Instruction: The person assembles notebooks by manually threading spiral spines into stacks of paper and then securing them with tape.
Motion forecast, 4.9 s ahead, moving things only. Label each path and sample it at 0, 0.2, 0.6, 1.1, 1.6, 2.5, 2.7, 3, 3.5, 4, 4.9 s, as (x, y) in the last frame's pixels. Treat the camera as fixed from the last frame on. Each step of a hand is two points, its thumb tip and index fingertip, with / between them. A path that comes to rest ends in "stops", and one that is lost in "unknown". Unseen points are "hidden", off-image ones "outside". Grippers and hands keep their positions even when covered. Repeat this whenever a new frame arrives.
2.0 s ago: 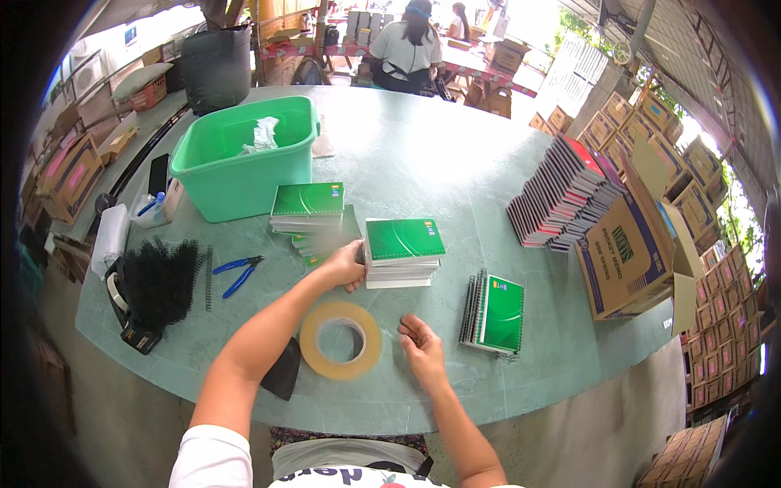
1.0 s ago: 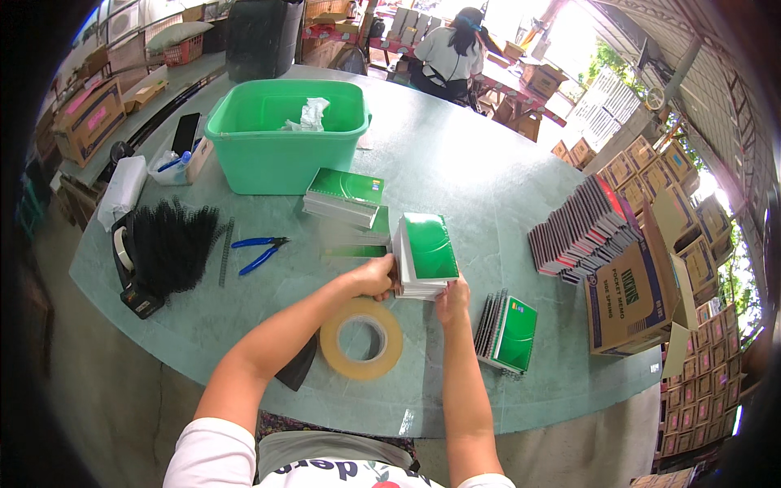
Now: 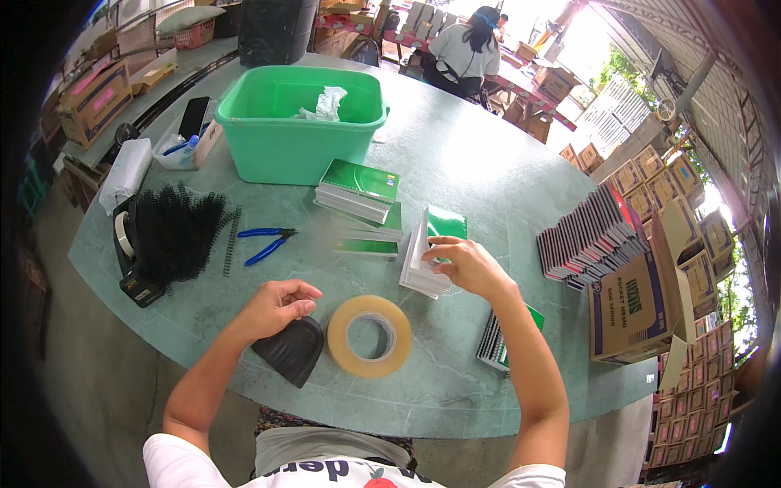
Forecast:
green pocket notebook: (445, 232) (445, 231) (471, 219) (408, 323) (407, 332) (413, 333) (414, 332) (400, 319) (385, 314) (386, 319) (397, 306)
black spiral coil: (231, 242) (231, 242) (231, 242) (231, 242) (231, 242) (231, 242) (231, 242) (231, 242) (231, 242) (231, 242) (206, 215)
left hand: (311, 305)/(317, 298) (316, 312)/(321, 303) (373, 310)/(377, 294) (385, 299)/(395, 292) (384, 338)/(374, 273) (383, 335)/(383, 279) (391, 341)/(383, 268) (382, 336)/(382, 304) (365, 312)/(354, 285) (377, 324)/(374, 307) (213, 218)/(211, 207)
right hand: (437, 271)/(425, 260) (438, 271)/(424, 259) (480, 246)/(478, 211) (439, 309)/(448, 274) (424, 314)/(434, 302) (425, 349)/(424, 323) (430, 340)/(429, 319) (423, 333)/(426, 306) (408, 315)/(429, 292) (391, 328)/(405, 302) (354, 292)/(374, 292)

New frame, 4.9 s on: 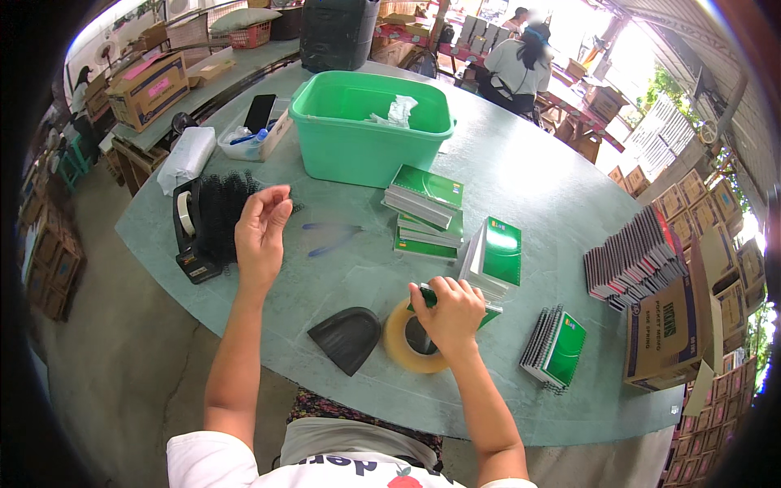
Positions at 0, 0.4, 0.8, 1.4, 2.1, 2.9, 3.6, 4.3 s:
green pocket notebook: (456, 305) (454, 306) (444, 308) (446, 310) (437, 315) (444, 317) (428, 308) (428, 307)
black rubber pad: (348, 338) (348, 338) (348, 338) (348, 338) (408, 316) (434, 331) (341, 341) (341, 341)
black spiral coil: (281, 201) (407, 299) (407, 286) (399, 286) (389, 277) (380, 269) (405, 292) (382, 283)
left hand: (289, 205)/(288, 194) (415, 303)/(412, 292) (411, 294)/(405, 282) (395, 285)/(390, 278) (391, 299)/(413, 286) (420, 314)/(436, 299) (392, 307)/(401, 290) (418, 302)/(418, 288)
right hand: (415, 289)/(434, 292) (427, 293)/(432, 286) (424, 298)/(423, 286) (417, 294)/(423, 279) (450, 315)/(447, 301) (449, 323)/(447, 313) (433, 313)/(437, 298) (438, 311)/(441, 299)

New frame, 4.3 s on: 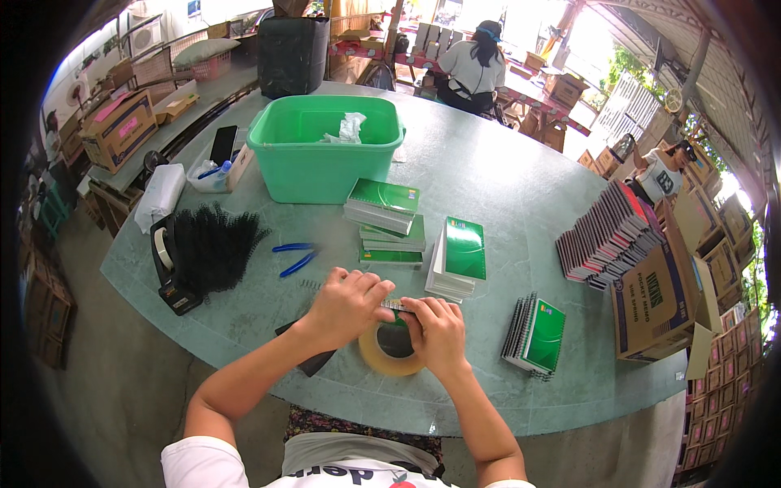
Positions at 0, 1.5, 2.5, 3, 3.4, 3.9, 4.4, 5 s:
green pocket notebook: (395, 312) (421, 318) (433, 321) (400, 314) (425, 320) (415, 321) (416, 320) (425, 328)
black rubber pad: (310, 350) (398, 320) (417, 312) (329, 352) (310, 326) stops
black spiral coil: (348, 294) (367, 294) hidden (380, 298) (380, 302) (371, 302) (384, 303) (397, 311)
left hand: (385, 309)/(383, 295) (388, 311)/(405, 297) (414, 304)/(429, 284) (362, 322)/(359, 312) (427, 323)/(430, 313) (412, 323)/(414, 311) (412, 323)/(416, 303) (421, 333)/(424, 318)
right hand: (406, 314)/(407, 303) (419, 324)/(419, 311) (423, 328)/(419, 314) (428, 319)/(426, 308) (430, 325)/(426, 311) (421, 325)/(421, 310) (418, 330)/(423, 311) (433, 335)/(434, 321)

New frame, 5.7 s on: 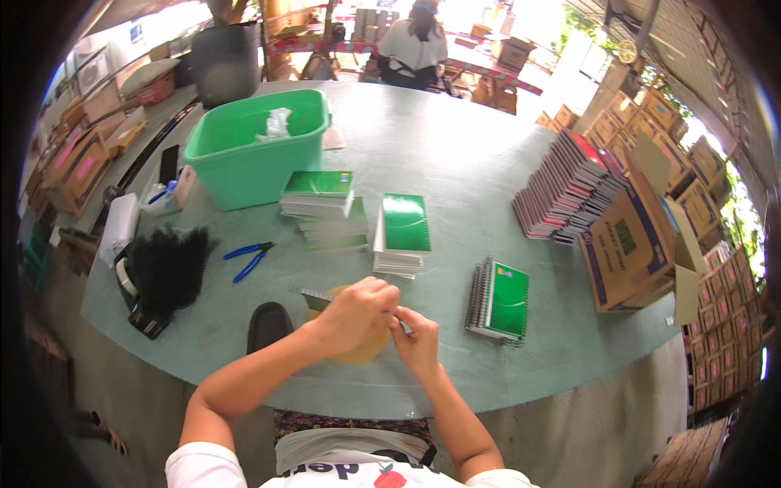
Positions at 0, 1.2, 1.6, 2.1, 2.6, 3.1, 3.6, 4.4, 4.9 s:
green pocket notebook: (348, 309) (506, 296) stops
green pocket notebook: (406, 222) (406, 222) (406, 222) (406, 222) (406, 222) (402, 216) (401, 217) (402, 205) (368, 304)
black spiral coil: (344, 301) (486, 295) stops
left hand: (386, 318)/(386, 312) (346, 321)/(348, 307) (336, 327)/(338, 314) (327, 328)/(326, 317) (377, 253)/(375, 249) (387, 251)/(382, 238) (389, 255)/(384, 243) (393, 246)/(386, 231) (347, 308)/(350, 289)
right hand: (385, 317)/(387, 309) (496, 330)/(501, 321) (462, 299)/(465, 290) (392, 261)/(375, 244) (396, 256)/(380, 242) (400, 251)/(386, 235) (402, 253)/(387, 240) (434, 236)/(438, 202) (383, 307)/(386, 294)

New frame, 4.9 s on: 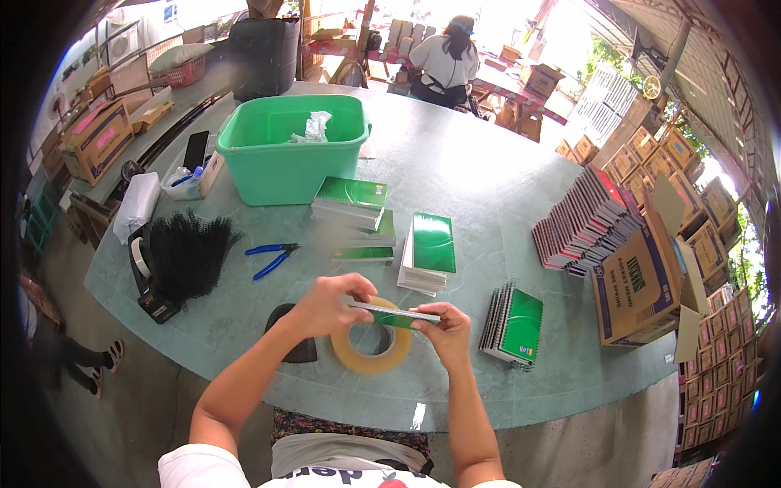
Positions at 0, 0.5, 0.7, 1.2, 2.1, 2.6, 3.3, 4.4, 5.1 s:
green pocket notebook: (394, 316) (395, 316) (395, 317) (394, 313) (383, 307) (382, 305) (380, 306) (379, 311) (384, 313)
black rubber pad: (289, 334) (289, 334) (289, 334) (289, 334) (289, 334) (289, 334) (289, 334) (306, 357) (351, 322)
black spiral coil: hidden hidden hidden hidden (335, 304) (309, 251) (328, 308) (303, 296) (323, 292)
left hand: (373, 318)/(378, 300) (366, 325)/(368, 307) (258, 264)/(248, 260) (217, 262)/(212, 252) (335, 263)/(318, 263) (315, 229)/(323, 239) (333, 293)/(333, 319) (298, 343)/(303, 317) (341, 306)/(356, 290)
right hand: (407, 321)/(411, 309) (396, 324)/(396, 310) (398, 326)/(397, 312) (401, 320)/(401, 305) (367, 301)/(364, 293) (363, 299)/(359, 290) (358, 301)/(352, 295) (389, 312)/(390, 298) (384, 320)/(383, 306)

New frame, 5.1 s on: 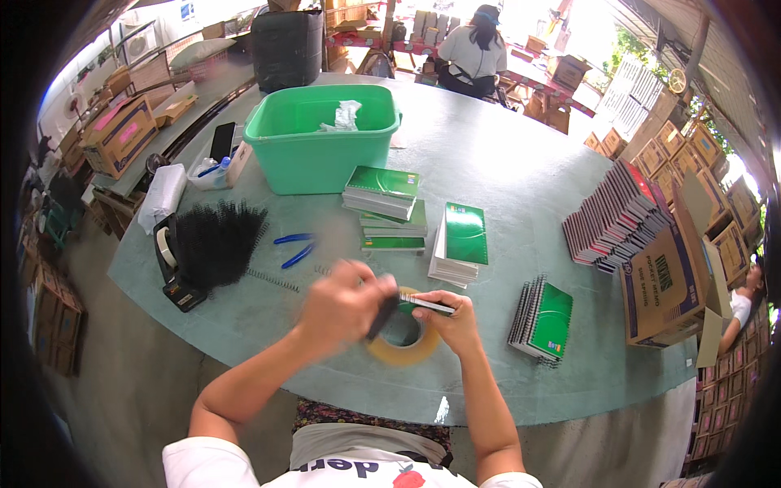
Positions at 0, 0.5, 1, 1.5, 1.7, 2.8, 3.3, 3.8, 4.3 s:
green pocket notebook: (415, 304) (421, 301) (406, 302) (417, 299) (406, 299) (454, 309) (546, 320) (549, 320) (556, 322)
black rubber pad: (382, 312) (408, 331) (320, 338) (315, 330) stops
black spiral coil: (354, 282) (375, 278) (390, 295) (399, 287) (403, 289) (470, 326) (528, 312) (531, 312) (540, 315)
left hand: (372, 296)/(389, 279) (407, 291)/(423, 277) (324, 318)/(327, 301) (434, 310)/(440, 296) (446, 316)/(451, 305) (445, 363)/(458, 334) (433, 352)/(438, 326) (421, 356)/(428, 336) (407, 362)/(413, 346)
right hand: (415, 312)/(414, 297) (421, 313)/(415, 299) (426, 309)/(422, 294) (429, 309)/(425, 309) (435, 312)/(431, 318) (474, 316)/(468, 305) (567, 319)/(572, 307) (568, 322)/(576, 310) (472, 275)/(468, 247)

